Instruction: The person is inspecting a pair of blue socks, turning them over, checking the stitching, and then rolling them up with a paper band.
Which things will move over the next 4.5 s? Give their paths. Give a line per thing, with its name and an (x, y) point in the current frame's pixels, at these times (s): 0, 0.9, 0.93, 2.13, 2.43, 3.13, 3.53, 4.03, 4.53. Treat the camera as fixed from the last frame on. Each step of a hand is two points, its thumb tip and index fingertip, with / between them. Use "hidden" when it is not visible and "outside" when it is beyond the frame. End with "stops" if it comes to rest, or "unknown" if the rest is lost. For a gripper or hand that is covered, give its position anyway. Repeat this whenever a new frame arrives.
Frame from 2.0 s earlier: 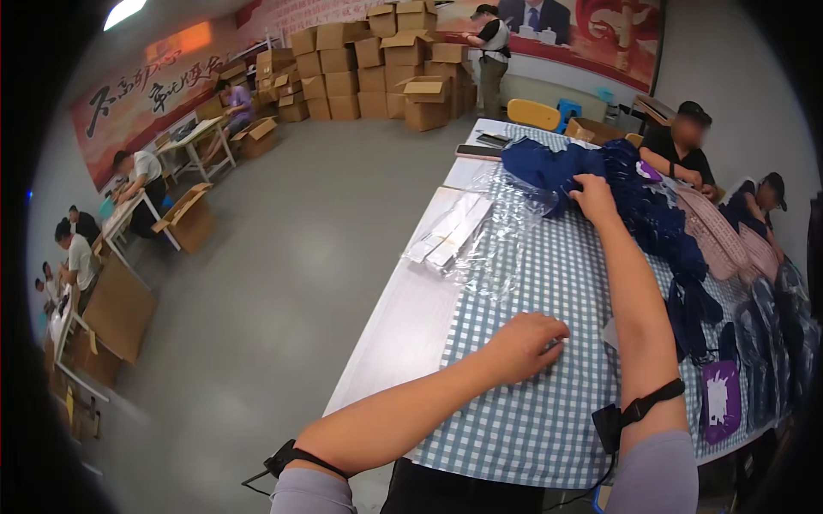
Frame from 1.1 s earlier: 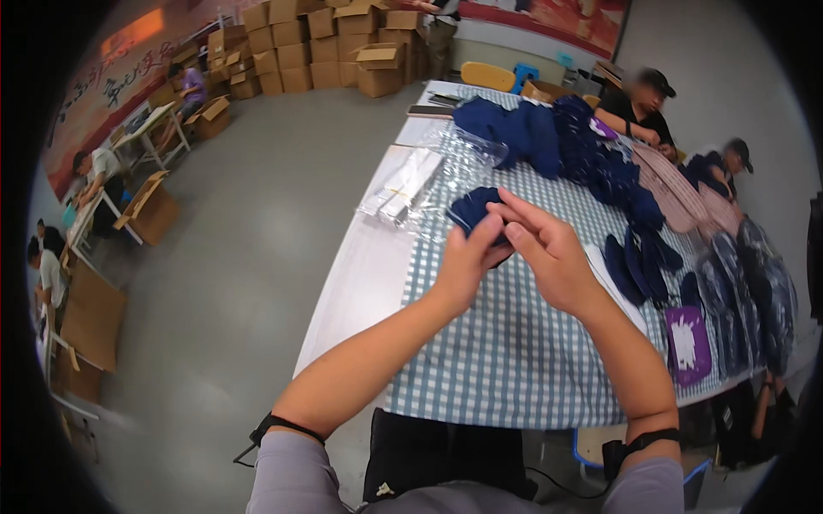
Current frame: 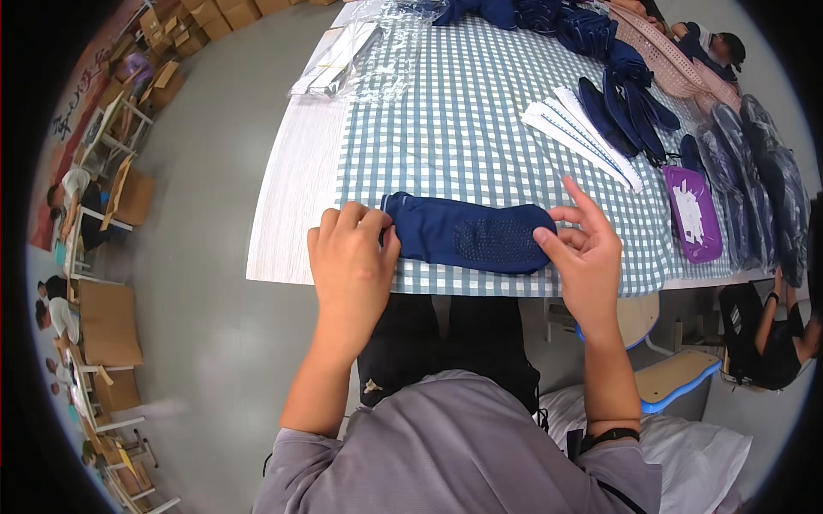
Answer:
navy blue grip sock: (468, 235) (462, 229) (461, 229) (456, 235) (455, 236) (457, 214) (455, 206) stops
left hand: (383, 231)/(382, 226) (392, 212)/(379, 208) (390, 212)/(376, 204) (418, 242)/(417, 201) (407, 233)/(398, 179) (400, 240)/(402, 196) (396, 262)/(408, 239) (375, 261)/(388, 247) (385, 270)/(397, 257)
right hand: (538, 234)/(560, 184) (526, 244)/(541, 192) (526, 243)/(540, 191) (491, 266)/(504, 231) (490, 276)/(516, 217) (537, 178)/(548, 112) (498, 156)/(496, 128) (504, 155)/(502, 129) (503, 153)/(502, 132)

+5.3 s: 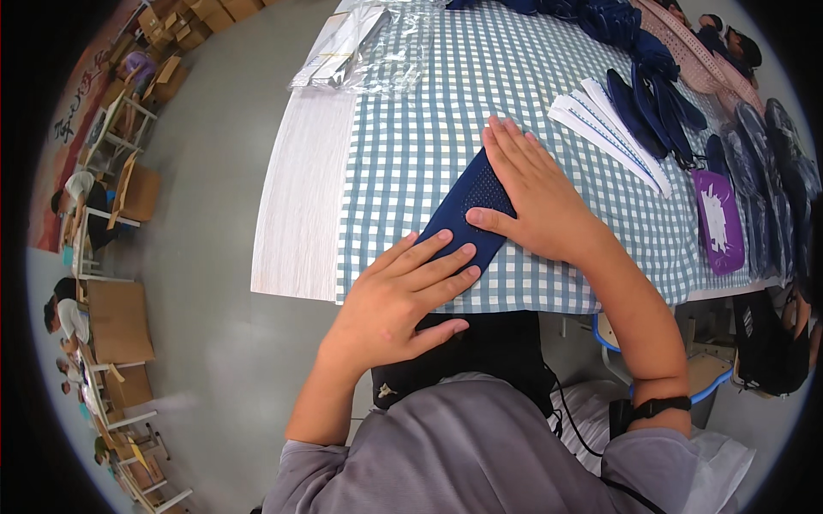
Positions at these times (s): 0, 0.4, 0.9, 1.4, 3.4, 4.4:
navy blue grip sock: (468, 216) (469, 214) (486, 208) (489, 208) (475, 205) (477, 205)
left hand: (459, 324)/(473, 271) (459, 324)/(475, 268) (420, 276)/(441, 243) (424, 274)/(434, 251) (430, 299)/(439, 282) (454, 298)/(469, 273)
right hand: (465, 216)/(489, 131) (470, 210)/(495, 127) (529, 156)/(523, 112) (529, 147)/(524, 116) (494, 293)/(485, 277) (499, 270)/(492, 256)

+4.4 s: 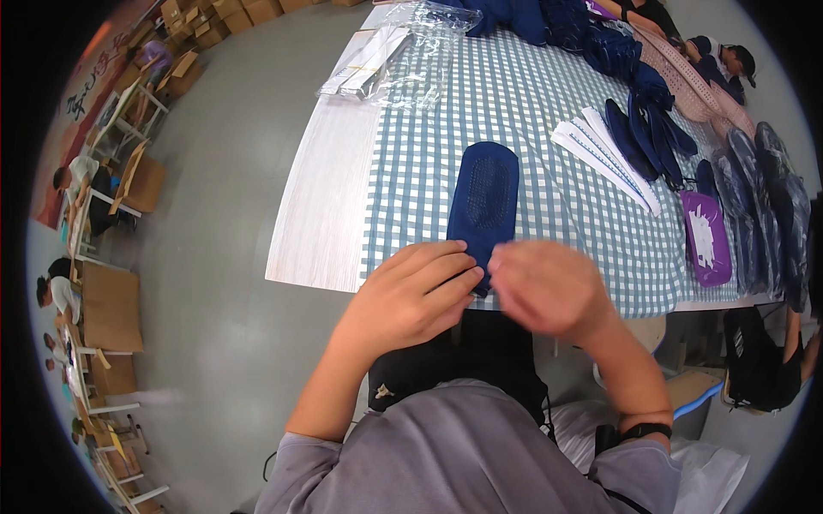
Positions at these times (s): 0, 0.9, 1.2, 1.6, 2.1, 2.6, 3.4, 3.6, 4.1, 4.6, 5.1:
navy blue grip sock: (485, 212) (494, 206) (519, 258) (518, 258) (521, 270) (495, 250) (491, 269) (485, 262) (487, 173) stops
left hand: (460, 298)/(475, 273) (464, 292)/(475, 268) (434, 298)/(463, 269) (462, 280)/(468, 236) (445, 294)/(451, 205) (421, 246)/(413, 212) (387, 268)/(393, 238) (345, 253)/(385, 230) (418, 139)/(404, 131) (453, 186)/(449, 134) (457, 186)/(451, 135)
right hand: (503, 271)/(498, 257) (522, 150)/(514, 116) (593, 246)/(596, 209) (580, 249)/(590, 211) (624, 263)/(653, 205) (565, 262)/(572, 225) (592, 250)/(605, 206) (593, 243)/(598, 200) (561, 175)/(571, 138) (509, 210)/(523, 147) unknown

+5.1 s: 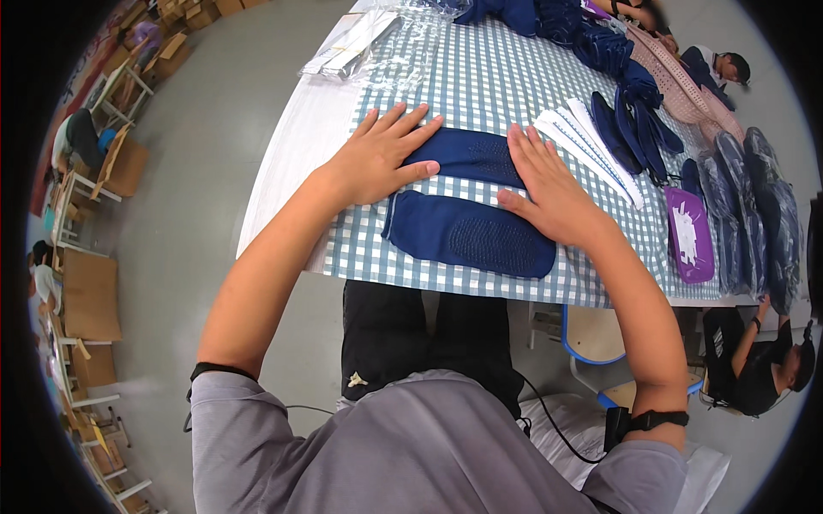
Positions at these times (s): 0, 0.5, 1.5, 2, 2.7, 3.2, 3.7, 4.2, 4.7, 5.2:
navy blue grip sock: (469, 234) (469, 234) (476, 158) (482, 161) (481, 160) (484, 150) (467, 200) stops
left hand: (437, 170)/(434, 119) (426, 178)/(423, 125) (423, 142)/(404, 109) (459, 175)/(475, 139) (433, 143)/(440, 128) (424, 175)/(427, 145) (434, 275)/(444, 245) (417, 283)/(431, 261) (424, 274)/(432, 262) (424, 277)/(426, 269)

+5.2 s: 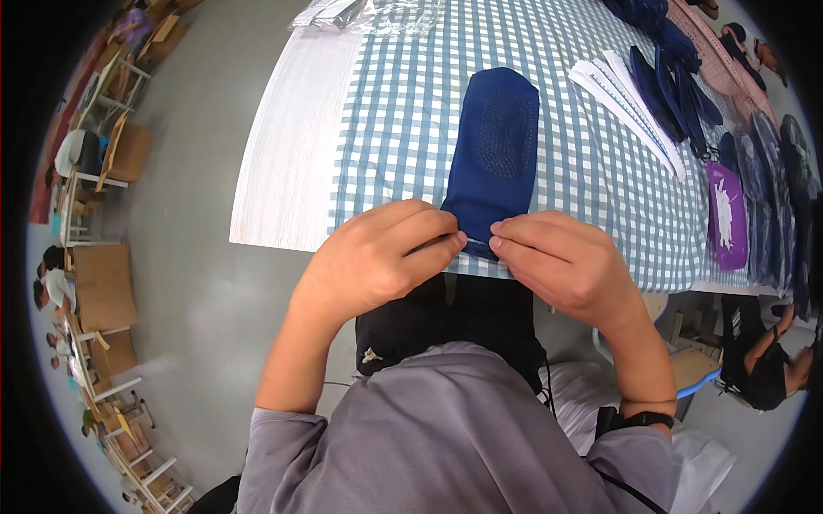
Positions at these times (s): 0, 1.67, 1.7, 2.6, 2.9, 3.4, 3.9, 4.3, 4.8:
navy blue grip sock: (492, 161) (498, 146) (497, 145) (499, 143) (509, 146) (499, 142) (498, 133) stops
left hand: (444, 250)/(447, 242) (444, 205)/(466, 199) (443, 203)/(465, 198) (442, 184)/(456, 180) (445, 189)/(468, 186) (444, 206)/(462, 206) (449, 185)/(469, 177) (452, 194)/(473, 187) (466, 205)/(479, 191)
right hand: (507, 260)/(501, 245) (506, 226)/(500, 217) (507, 227)/(501, 219) (502, 215)/(501, 207) (510, 228)/(515, 228) (505, 226)/(514, 228) (504, 191)/(508, 187) (506, 188)/(506, 185) (515, 212)/(511, 194)

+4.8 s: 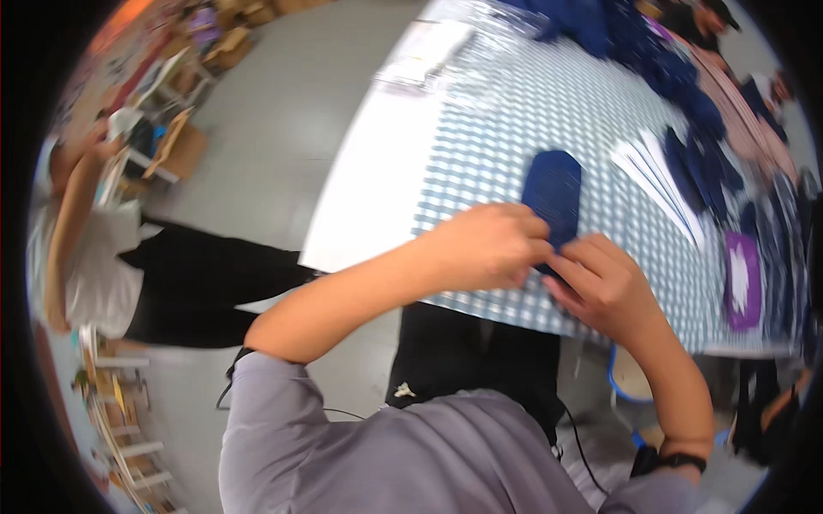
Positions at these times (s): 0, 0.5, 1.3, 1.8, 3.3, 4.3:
navy blue grip sock: (553, 206) (571, 187) (550, 216) (551, 218) (562, 213) (539, 234)
left hand: (516, 268)/(528, 258) (542, 249)/(545, 240) (513, 290)/(526, 276) (512, 292)/(522, 284) (477, 143)/(471, 121) (544, 316)/(515, 208)
right hand: (556, 278)/(556, 263) (577, 250)/(575, 241) (575, 176)/(574, 148) (576, 174)/(576, 135) (604, 187)/(615, 129) (562, 190)/(548, 138)

